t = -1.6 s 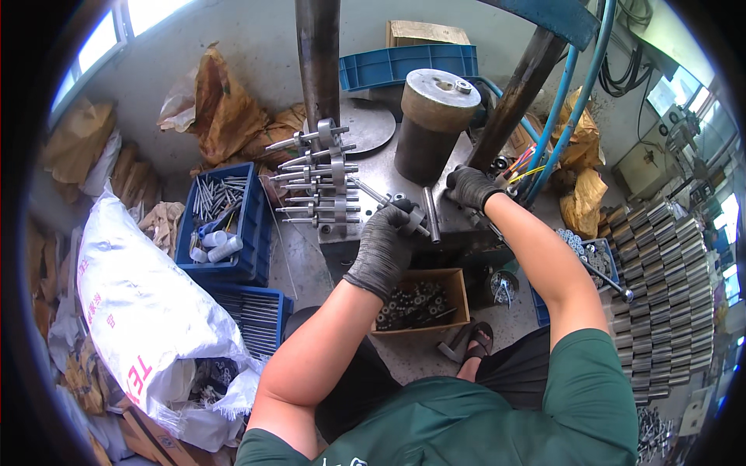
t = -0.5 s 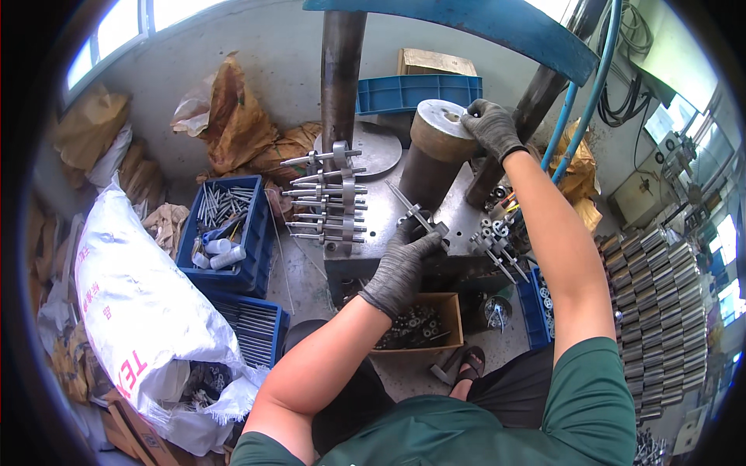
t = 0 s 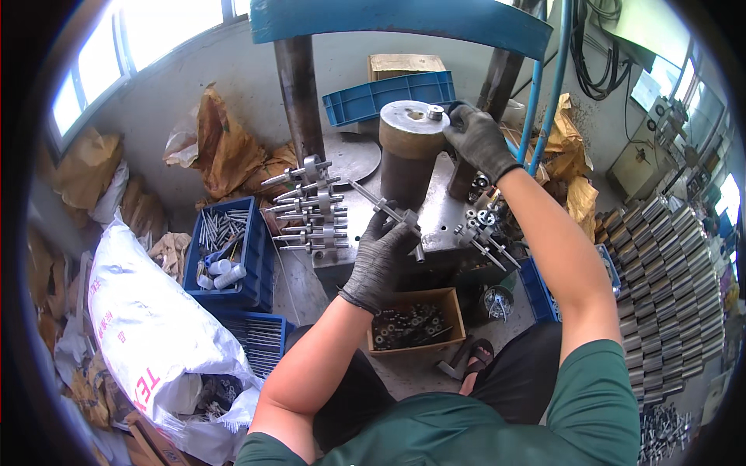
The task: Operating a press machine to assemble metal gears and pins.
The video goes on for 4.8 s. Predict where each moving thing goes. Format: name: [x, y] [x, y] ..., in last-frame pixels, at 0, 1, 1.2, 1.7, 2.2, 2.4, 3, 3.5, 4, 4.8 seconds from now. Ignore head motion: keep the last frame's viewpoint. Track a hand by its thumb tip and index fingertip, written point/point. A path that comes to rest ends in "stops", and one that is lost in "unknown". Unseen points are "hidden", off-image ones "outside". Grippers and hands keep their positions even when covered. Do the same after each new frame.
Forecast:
steel shaft with gear and pin: [393, 212] [416, 82] [422, 82] [429, 85] stops
blue press lever with ball knob: [606, 291] [563, 258] [564, 258] [560, 263] [554, 277] [554, 275] [576, 234] [551, 269] [553, 277] [553, 270]
left hand: [406, 226]/[396, 205] [430, 94]/[421, 74] [435, 92]/[425, 71] [446, 95]/[435, 77] [448, 98]/[434, 78] [446, 98]/[432, 78] [450, 106]/[441, 95] [444, 94]/[431, 87] stops
right hand: [448, 126]/[457, 119] [573, 305]/[570, 285] [572, 303]/[571, 284] [576, 303]/[575, 286] [567, 330]/[567, 320] [567, 329]/[567, 319] [602, 189]/[605, 173] [576, 316]/[570, 304] [573, 323]/[569, 315] [579, 310]/[575, 299]

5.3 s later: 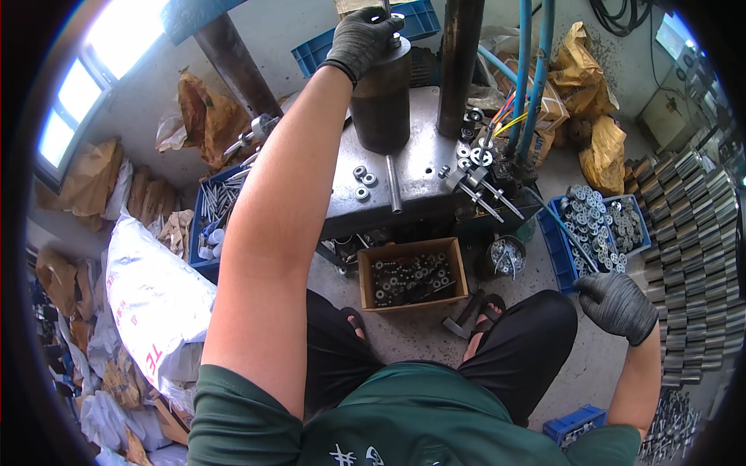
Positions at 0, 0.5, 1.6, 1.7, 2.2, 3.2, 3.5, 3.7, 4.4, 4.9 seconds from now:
steel shaft with gear and pin: [389, 16] [395, 19] [406, 166] [396, 186] [444, 304] [437, 267] [418, 262] [533, 254] [551, 419] hidden
blue press lever with ball knob: [565, 232] [567, 226] [579, 183] [583, 220] stops
left hand: [405, 18]/[401, 16] [409, 20]/[407, 19] [416, 165]/[399, 125] [416, 198]/[398, 155] [432, 298]/[451, 284] [436, 272]/[438, 248] [401, 240]/[405, 221] [382, 215]/[386, 197] [396, 281]/[404, 268] [392, 269]/[400, 254]
right hand: [589, 293]/[581, 279] [594, 289]/[587, 276] [615, 120]/[615, 104] [613, 138]/[613, 119] [462, 245]/[438, 262] [463, 252]/[454, 244] [444, 239]/[424, 255] [522, 275]/[505, 255] [569, 421]/[569, 416] [583, 380]/[581, 376]

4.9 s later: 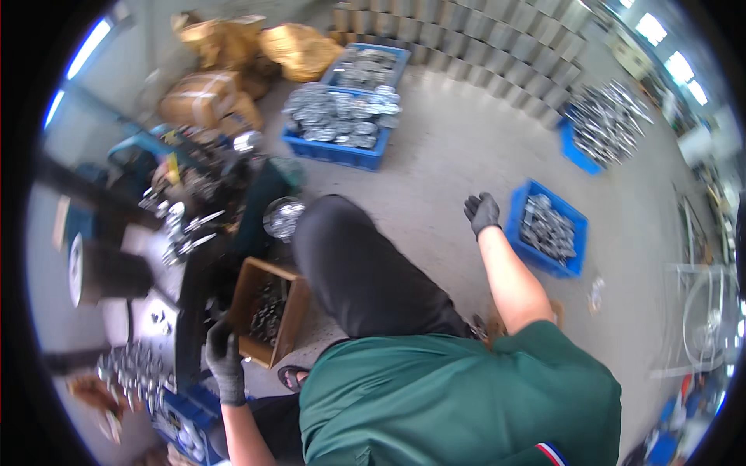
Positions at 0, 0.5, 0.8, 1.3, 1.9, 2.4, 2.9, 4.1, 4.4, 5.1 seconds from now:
steel shaft with gear and pin: hidden [125, 372] [126, 364] [130, 366] [132, 356] [138, 376] [147, 332] [115, 327] [62, 262] [67, 238]
small steel gear ring: [173, 319] [173, 319] [173, 319] [173, 319] [177, 314] [128, 272] [86, 223] [77, 251] stops
left hand: [232, 335]/[224, 322] [138, 372]/[132, 368] [136, 391]/[133, 385] [120, 365]/[121, 362] [119, 353]/[118, 342] [133, 365]/[113, 361] [145, 322]/[134, 314] [126, 320]/[112, 310] [68, 256]/[59, 255] [73, 237]/[64, 229]
right hand: [483, 192]/[478, 191] [275, 212]/[266, 204] [283, 260]/[278, 255] [279, 273]/[275, 266] [182, 320]/[172, 313] [159, 323]/[156, 318] [83, 223]/[84, 210] [225, 314]/[220, 303] [223, 327]/[232, 313] [261, 332]/[254, 317]

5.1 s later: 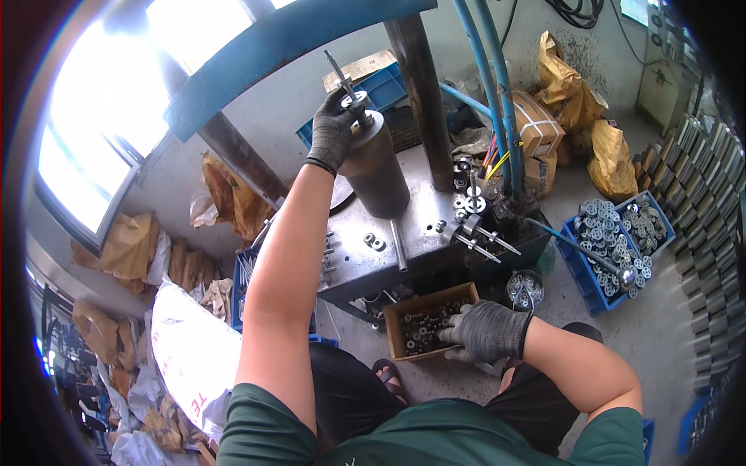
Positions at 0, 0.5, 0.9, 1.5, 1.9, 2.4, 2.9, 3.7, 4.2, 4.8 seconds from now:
blue press lever with ball knob: [577, 247] [565, 235] [570, 252] [572, 256] [568, 235] [579, 212] [568, 238] [574, 253] [575, 254] [569, 247]
left hand: [362, 104]/[354, 87] [363, 102]/[353, 89] [371, 99]/[360, 88] [372, 98]/[358, 85] [368, 96]/[361, 88] [366, 95]/[366, 91] [371, 97]/[361, 92] stops
right hand: [451, 354]/[450, 336] [570, 270]/[566, 237] [586, 320]/[588, 311] [581, 326]/[589, 322] [596, 261]/[595, 246] [593, 184]/[589, 169] [585, 286]/[581, 269] [590, 313]/[587, 305] [591, 318]/[589, 311] [597, 297]/[590, 286]

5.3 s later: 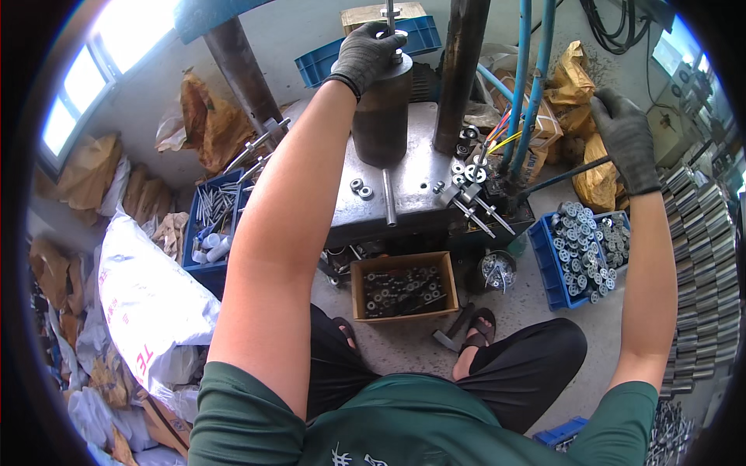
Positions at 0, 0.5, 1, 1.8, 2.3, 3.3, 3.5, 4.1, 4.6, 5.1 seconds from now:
steel shaft with gear and pin: [393, 31] [393, 74] [448, 306] [411, 270] [437, 302] [549, 412] [561, 456] hidden hidden hidden
blue press lever with ball knob: [569, 174] [562, 183] [573, 237] stops
left hand: [403, 40]/[392, 32] [409, 97]/[391, 70] [427, 298]/[453, 287] [419, 278]/[424, 249] [425, 289]/[439, 269] [384, 279]/[392, 274] [398, 288]/[405, 285] [387, 298]/[396, 290] [400, 277]/[408, 264] [288, 194]/[283, 188]
right hand: [592, 98]/[595, 94] [593, 117]/[598, 120] [486, 279]/[469, 270] [470, 274]/[458, 262] [453, 274]/[429, 285] [568, 414]/[562, 412] [576, 463]/[575, 458] [582, 367]/[585, 362] [450, 323]/[449, 309] [437, 331]/[432, 323]

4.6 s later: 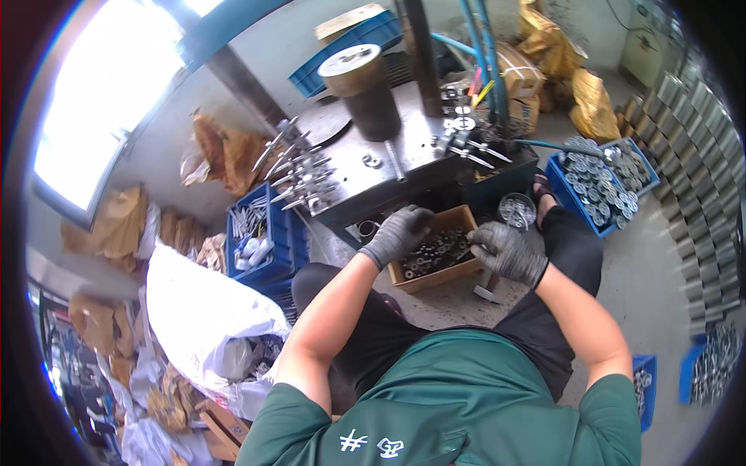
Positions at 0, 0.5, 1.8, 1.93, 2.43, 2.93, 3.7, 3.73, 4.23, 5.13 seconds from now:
steel shaft with gear and pin: [310, 203] [310, 203] [349, 188] [368, 174] [367, 164] [371, 160] [326, 61] [330, 48] [343, 33] [349, 30]
small steel gear ring: [375, 163] [375, 163] [359, 119] [351, 70] [372, 46] [361, 50] stops
blue press lever with ball knob: [562, 147] [562, 147] [562, 147] [562, 147] [562, 147] [562, 147] [562, 147] [562, 147] [562, 147] [544, 139]
left hand: [425, 228]/[429, 214] [312, 175]/[307, 172] [352, 165]/[352, 162] [375, 165]/[375, 164] [374, 163]/[373, 159] [374, 169]/[364, 161] [356, 75]/[344, 69] [354, 55]/[342, 50] [353, 36]/[338, 26] [365, 33]/[348, 21]
right hand: [475, 252]/[472, 240] [468, 268]/[463, 262] [370, 119]/[362, 117] [359, 74]/[350, 68] [369, 46]/[375, 40] [400, 130]/[398, 118] [455, 258]/[458, 257] [455, 259]/[456, 259] [464, 283]/[472, 273] [578, 172]/[572, 160]

